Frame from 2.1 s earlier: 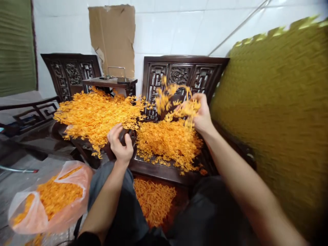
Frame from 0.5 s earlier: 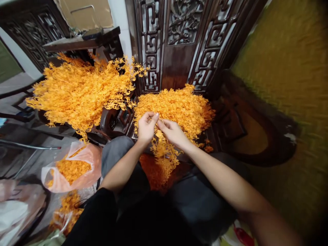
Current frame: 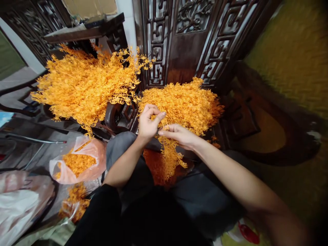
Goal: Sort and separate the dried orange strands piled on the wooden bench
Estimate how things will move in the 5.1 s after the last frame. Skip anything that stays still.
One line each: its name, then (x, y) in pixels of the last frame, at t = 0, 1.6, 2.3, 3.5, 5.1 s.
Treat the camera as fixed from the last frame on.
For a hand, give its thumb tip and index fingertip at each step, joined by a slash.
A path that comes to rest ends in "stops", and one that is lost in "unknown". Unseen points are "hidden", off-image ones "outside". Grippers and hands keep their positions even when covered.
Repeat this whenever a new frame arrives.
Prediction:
dried orange branching sprig: (169, 149) (192, 152) (174, 134) (168, 127) (172, 126)
left hand: (167, 111)/(160, 117) (185, 157)/(186, 140) (169, 132)/(169, 133) (166, 115)/(163, 123) (170, 119)/(165, 126)
right hand: (158, 133)/(163, 137) (174, 145)/(181, 150) (173, 131)/(177, 133) (183, 118)/(201, 90) (205, 86)/(198, 94)

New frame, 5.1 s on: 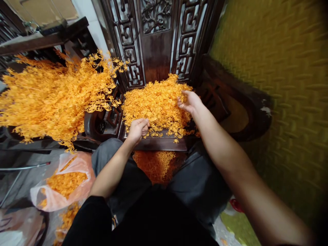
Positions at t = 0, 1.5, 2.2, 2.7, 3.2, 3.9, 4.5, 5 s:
dried orange branching sprig: (155, 125) (159, 127) (156, 119) (164, 138) (148, 124) (156, 124) (148, 126) (146, 126)
left hand: (150, 119)/(148, 126) (154, 122)/(153, 131) (150, 119)/(150, 126) (159, 128)/(156, 137) (142, 121)/(137, 130) (149, 122)/(148, 129) (142, 125)/(135, 135) (141, 123)/(134, 134)

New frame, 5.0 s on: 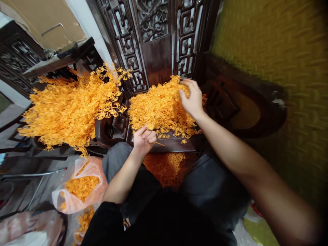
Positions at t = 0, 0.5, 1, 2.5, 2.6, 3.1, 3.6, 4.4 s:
dried orange branching sprig: (152, 128) (151, 130) (162, 131) (157, 131) (151, 132) (161, 128) (164, 127) (154, 137)
left hand: (147, 126)/(141, 137) (147, 128)/(141, 139) (157, 130)/(155, 138) (153, 125)/(151, 134) (149, 125)/(148, 134) (158, 129)/(155, 138) (162, 131)/(161, 135) (152, 135)/(149, 144)
right hand: (177, 92)/(176, 86) (185, 90)/(184, 91) (162, 112)/(165, 111) (167, 104)/(172, 109) (178, 93)/(181, 100) (171, 104)/(169, 106) (158, 119)/(164, 123) (189, 84)/(194, 93)

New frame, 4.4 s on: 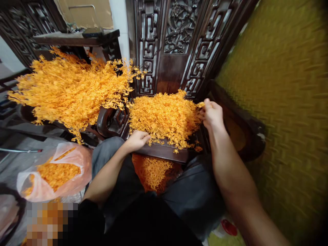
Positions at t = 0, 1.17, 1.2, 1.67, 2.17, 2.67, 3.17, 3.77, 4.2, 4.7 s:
dried orange branching sprig: (153, 138) (138, 125) (142, 127) (152, 130) (146, 126) (148, 124) (148, 124) (156, 127) (165, 131) (155, 128)
left hand: (152, 136)/(147, 143) (138, 115)/(137, 123) (140, 116)/(139, 124) (150, 124)/(149, 129) (144, 118)/(144, 124) (153, 126)/(150, 127) (151, 126)/(148, 126) (165, 130)/(157, 133) (164, 134)/(159, 135) (162, 132)/(154, 134)
right hand: (197, 99)/(198, 108) (161, 141)/(167, 144) (162, 138)/(168, 141) (152, 131)/(157, 139) unknown

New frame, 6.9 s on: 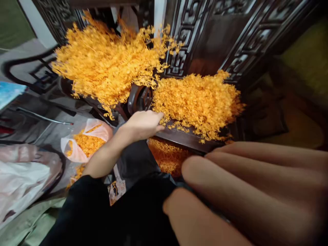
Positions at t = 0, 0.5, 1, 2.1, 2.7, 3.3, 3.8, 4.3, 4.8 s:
dried orange branching sprig: hidden hidden hidden hidden hidden outside outside (221, 26) (255, 111)
left hand: (162, 127)/(161, 119) (121, 80)/(118, 79) (104, 53)/(109, 63) (116, 71)/(108, 70) (100, 66)/(94, 62) outside outside (185, 10)/(183, 8) (230, 102)/(255, 78)

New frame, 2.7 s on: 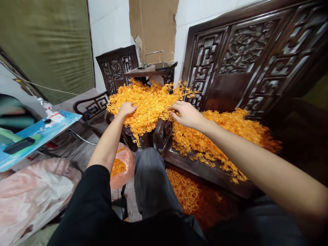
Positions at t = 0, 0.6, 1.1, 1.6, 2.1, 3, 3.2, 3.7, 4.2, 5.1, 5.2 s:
dried orange branching sprig: hidden (142, 76) (158, 71) (228, 96) (287, 154) (235, 139) (242, 143) (231, 145) (259, 158) (232, 148) (224, 143)
left hand: (138, 106)/(134, 104) (135, 56)/(139, 57) (150, 68)/(140, 45) (203, 88)/(201, 86) (254, 142)/(272, 124) (237, 126)/(231, 128) (243, 130)/(241, 131) (236, 118)/(228, 124) (261, 148)/(283, 127) (216, 146)/(219, 142) (209, 140)/(208, 140)
right hand: (171, 112)/(168, 112) (148, 88)/(150, 77) (160, 62)/(161, 68) (259, 102)/(251, 107) (287, 130)/(284, 139) (298, 115)/(294, 101) (246, 130)/(248, 113) (228, 143)/(223, 143) (232, 141)/(228, 145) (243, 139)/(238, 143) (244, 137)/(241, 142)

